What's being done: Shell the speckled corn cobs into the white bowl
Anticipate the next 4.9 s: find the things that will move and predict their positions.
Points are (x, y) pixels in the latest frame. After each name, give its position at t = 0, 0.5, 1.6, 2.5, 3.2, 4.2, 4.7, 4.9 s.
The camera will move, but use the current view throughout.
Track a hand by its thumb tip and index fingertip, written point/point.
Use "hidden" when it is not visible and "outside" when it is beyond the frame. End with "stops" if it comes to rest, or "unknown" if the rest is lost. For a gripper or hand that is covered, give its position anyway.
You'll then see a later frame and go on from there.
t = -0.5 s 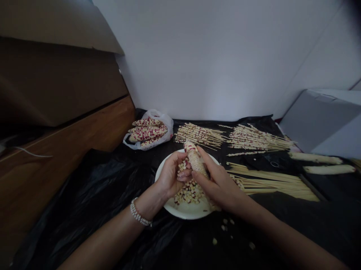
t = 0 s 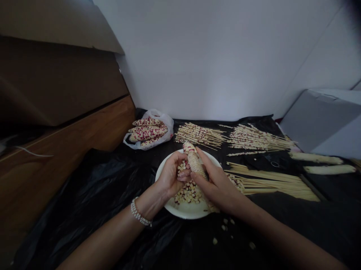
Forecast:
left hand: (188, 158)/(186, 161) (190, 148)/(192, 159) (189, 160)/(185, 163) (189, 164)/(186, 166) (188, 156)/(188, 161) (198, 152)/(193, 166) (192, 162)/(188, 164) (190, 154)/(192, 158)
right hand: (193, 173)/(196, 147) (194, 171)/(195, 146) (197, 176)/(194, 147) (198, 177)/(191, 148) (196, 174)/(196, 146) (199, 175)/(198, 148) (197, 170)/(191, 153) (197, 169)/(194, 149)

